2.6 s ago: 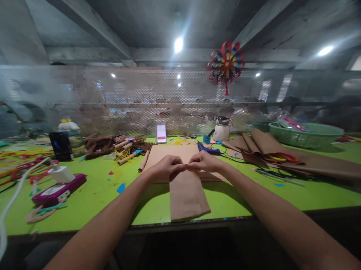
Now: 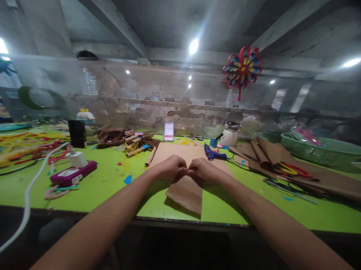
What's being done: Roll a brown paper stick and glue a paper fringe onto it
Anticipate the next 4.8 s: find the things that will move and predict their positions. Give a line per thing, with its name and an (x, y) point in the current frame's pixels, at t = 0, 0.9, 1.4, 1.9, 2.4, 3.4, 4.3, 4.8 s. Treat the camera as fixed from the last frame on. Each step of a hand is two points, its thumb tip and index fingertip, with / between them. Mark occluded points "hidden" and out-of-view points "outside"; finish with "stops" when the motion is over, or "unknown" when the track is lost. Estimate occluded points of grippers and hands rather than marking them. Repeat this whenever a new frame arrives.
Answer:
partly rolled brown paper strip: (186, 191) (188, 181) (189, 179) (183, 184) (188, 187) (190, 185) (194, 187) (191, 188)
left hand: (187, 172)/(184, 176) (180, 172)/(184, 173) (177, 172)/(183, 174) (177, 171)/(183, 174) (179, 171)/(182, 174) (183, 170)/(182, 173) (185, 169)/(185, 172) (191, 165)/(186, 171)
right hand: (190, 173)/(190, 174) (197, 173)/(194, 174) (200, 175)/(196, 175) (200, 175)/(201, 174) (195, 171)/(193, 172) (197, 172)/(196, 173) (197, 169)/(195, 170) (196, 166)/(192, 167)

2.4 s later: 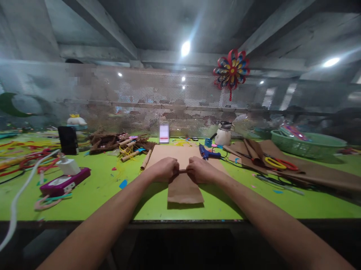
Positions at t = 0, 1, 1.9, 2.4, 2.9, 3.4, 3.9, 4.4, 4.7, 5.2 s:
partly rolled brown paper strip: (184, 187) (186, 185) (190, 187) (187, 188) (190, 187) (196, 188) (196, 192) (198, 189) (198, 188) (194, 193)
left hand: (174, 172)/(178, 175) (179, 171)/(178, 174) (180, 170)/(181, 173) (186, 166)/(181, 172) (187, 166)/(181, 172) (188, 166)/(183, 173) (190, 170)/(186, 177) (189, 170)/(181, 178) (188, 169)/(181, 176) (188, 169)/(185, 175)
right hand: (190, 171)/(189, 172) (193, 172)/(192, 173) (192, 169)/(190, 170) (191, 166)/(188, 167) (190, 159)/(194, 170) (191, 161)/(197, 167) (192, 169)/(193, 174) (195, 166)/(200, 172) (196, 163)/(200, 168) (192, 170)/(195, 175)

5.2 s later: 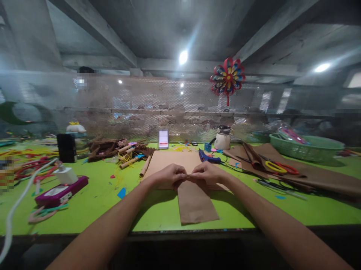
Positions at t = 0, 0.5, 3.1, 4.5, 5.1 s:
partly rolled brown paper strip: (195, 201) (191, 201) (185, 198) (186, 191) (187, 195)
left hand: (188, 176)/(186, 182) (190, 177)/(186, 181) (183, 180)/(178, 186) (180, 181)/(182, 182) (176, 181)/(177, 181)
right hand: (192, 177)/(196, 182) (190, 176)/(196, 181) (191, 179)/(189, 181) (191, 182)/(191, 181) (198, 182)/(195, 182)

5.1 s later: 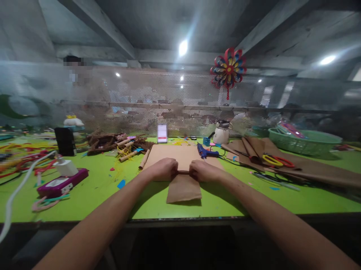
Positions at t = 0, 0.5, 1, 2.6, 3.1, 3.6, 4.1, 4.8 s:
left hand: (173, 174)/(175, 173) (174, 174)/(174, 174) (179, 164)/(175, 172) (186, 168)/(185, 172) (184, 170)/(177, 175) (185, 170)/(176, 176) (181, 172)/(180, 173) (180, 168)/(180, 169)
right hand: (195, 174)/(192, 175) (196, 176)/(194, 175) (191, 171)/(191, 172) (187, 166)/(190, 170) (189, 167)/(195, 174) (189, 171)/(190, 174) (187, 172)/(187, 173) (190, 169)/(190, 172)

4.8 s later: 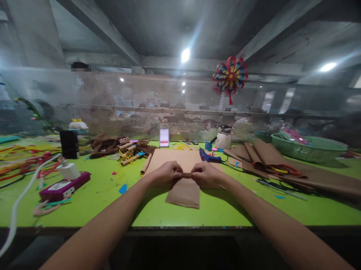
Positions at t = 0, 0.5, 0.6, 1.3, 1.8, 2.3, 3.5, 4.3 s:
partly rolled brown paper strip: (185, 191) (183, 163) (190, 158) (184, 195) (189, 195) (187, 192) (187, 186) (187, 190)
left hand: (183, 173)/(183, 174) (187, 159)/(184, 168) (187, 158)/(184, 166) (188, 172)/(183, 178) (187, 177)/(187, 179) (188, 176)/(187, 179) (179, 179)/(180, 180) (183, 177)/(180, 178)
right hand: (193, 175)/(192, 178) (183, 172)/(184, 171) (181, 174)/(181, 171) (192, 173)/(191, 175) (193, 178)/(194, 182) (190, 177)/(189, 179) (197, 181)/(193, 182) (192, 178)/(194, 179)

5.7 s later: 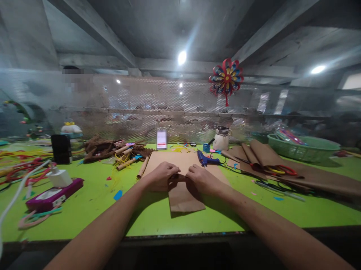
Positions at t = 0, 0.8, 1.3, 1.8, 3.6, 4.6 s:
partly rolled brown paper strip: (184, 195) (188, 200) (189, 198) (195, 191) (181, 195) (184, 199)
left hand: (178, 174)/(178, 179) (184, 178)/(178, 186) (186, 180)/(179, 186) (188, 179)/(183, 182) (183, 171)/(183, 173) (183, 183)/(182, 184)
right hand: (192, 179)/(190, 182) (188, 176)/(186, 179) (189, 171)/(187, 171) (190, 169)/(194, 172) (192, 178)/(189, 180) (185, 183)/(185, 184)

